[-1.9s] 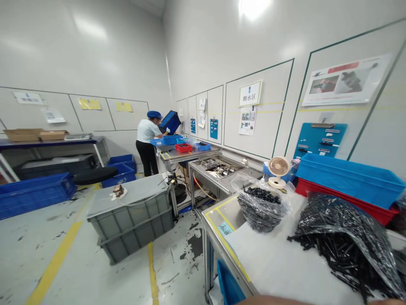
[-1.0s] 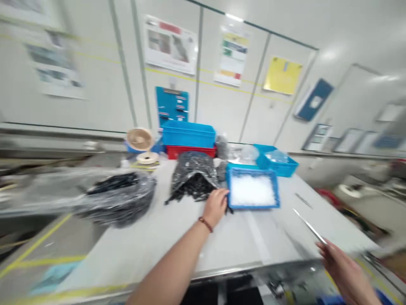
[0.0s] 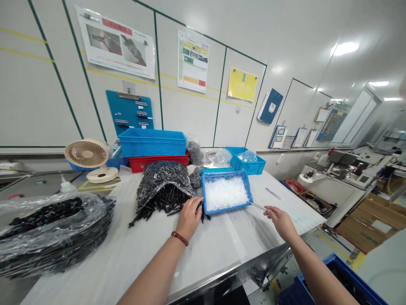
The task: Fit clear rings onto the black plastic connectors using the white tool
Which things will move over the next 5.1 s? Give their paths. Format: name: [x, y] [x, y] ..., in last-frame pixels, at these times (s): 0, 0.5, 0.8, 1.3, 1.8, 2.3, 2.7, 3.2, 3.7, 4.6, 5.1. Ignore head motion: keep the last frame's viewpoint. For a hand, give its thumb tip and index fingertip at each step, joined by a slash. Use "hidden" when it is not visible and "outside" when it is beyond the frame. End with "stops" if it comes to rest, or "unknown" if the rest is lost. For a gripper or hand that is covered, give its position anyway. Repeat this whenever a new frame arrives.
slim white pointed tool: [263, 208] [249, 191] [247, 189] [255, 189] [262, 194] [251, 208] [235, 221] [231, 219] [225, 224] [265, 223] [263, 222]
left hand: [199, 205]/[204, 199] [199, 205]/[204, 199] [199, 205]/[204, 199] [199, 205]/[203, 199] [199, 205]/[203, 199] [206, 208]/[209, 201] [215, 216]/[218, 215] [212, 211]/[216, 209] [214, 211]/[215, 214] stops
right hand: [267, 209]/[263, 209] [253, 192]/[251, 194] [255, 191]/[252, 192] [263, 193]/[258, 193] [262, 196]/[258, 194] [260, 212]/[254, 210] [244, 224]/[237, 221] [243, 223]/[237, 221] [233, 231]/[227, 225] [278, 228]/[273, 228] [274, 226]/[269, 227]

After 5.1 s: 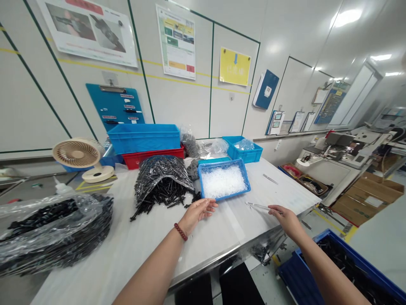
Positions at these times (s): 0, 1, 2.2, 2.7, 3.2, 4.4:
slim white pointed tool: [261, 207] [262, 208] [231, 212] [230, 215] [225, 213] [225, 217]
left hand: [210, 200]/[214, 202] [211, 201]/[215, 203] [223, 216]/[220, 219] [225, 219]/[220, 221] [224, 218]/[220, 222] [221, 221]/[222, 214]
right hand: [271, 210]/[267, 211] [272, 209]/[268, 210] [240, 208]/[235, 206] [234, 203]/[228, 199] [222, 212]/[217, 204] [226, 215]/[224, 216]

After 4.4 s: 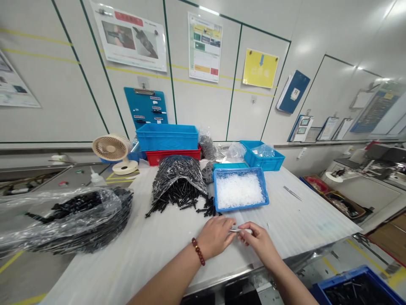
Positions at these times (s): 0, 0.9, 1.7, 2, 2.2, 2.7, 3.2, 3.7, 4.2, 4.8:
slim white pointed tool: [237, 230] [261, 208] [263, 199] [260, 199] [258, 198] [256, 199] [246, 221] [235, 229] [255, 211] [260, 212]
left hand: [233, 234]/[235, 227] [222, 213]/[227, 207] [221, 214]/[227, 209] [221, 215]/[227, 209] [221, 215]/[227, 209] [221, 211]/[224, 205] [230, 222]/[225, 226] [232, 228]/[230, 232] [226, 220]/[231, 209] [215, 207]/[218, 198]
right hand: [239, 229]/[236, 229] [272, 210]/[271, 213] [274, 201]/[274, 204] [270, 200]/[270, 204] [266, 199]/[266, 202] [266, 200]/[266, 204] [251, 219]/[254, 216] [233, 238]/[230, 220] [266, 213]/[261, 213] [273, 211]/[270, 214]

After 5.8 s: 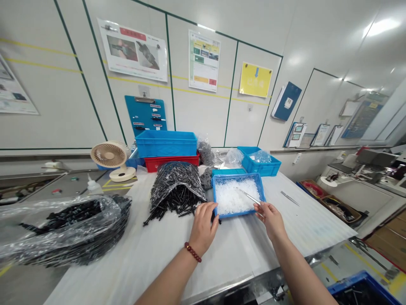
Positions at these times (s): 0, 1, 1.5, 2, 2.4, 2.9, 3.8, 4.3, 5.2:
slim white pointed tool: [252, 198] [253, 191] [254, 189] [256, 189] [244, 201] [243, 221] [236, 225] [253, 186] [250, 187]
left hand: [216, 214]/[219, 205] [217, 215]/[220, 206] [217, 215]/[221, 206] [217, 214]/[221, 207] [220, 213]/[221, 206] [228, 229]/[228, 231] [233, 230]/[232, 224] [220, 216]/[223, 206] [220, 216]/[224, 207]
right hand: [260, 201]/[260, 205] [257, 192]/[257, 194] [261, 187]/[261, 194] [263, 191]/[265, 190] [261, 200]/[259, 205] [254, 213]/[254, 217] [238, 222]/[236, 221] [260, 185]/[260, 186] [254, 183]/[255, 187]

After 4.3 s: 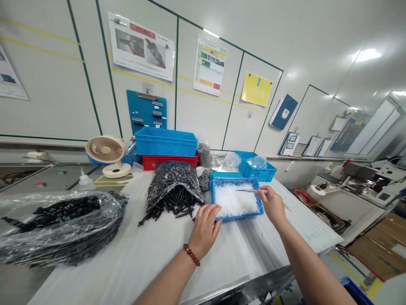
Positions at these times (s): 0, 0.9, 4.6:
left hand: [219, 219]/[222, 208] [218, 219]/[223, 210] [226, 225]/[220, 226]
right hand: [259, 190]/[258, 191] [252, 187]/[253, 192] [223, 222]/[225, 224]

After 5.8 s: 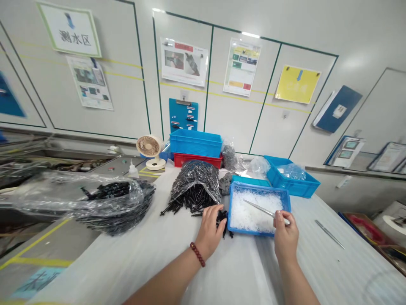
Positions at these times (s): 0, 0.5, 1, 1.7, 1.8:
slim white pointed tool: [266, 211] [258, 210] stops
right hand: [278, 211]/[277, 217] [265, 210]/[264, 214] [259, 210]/[257, 211] stops

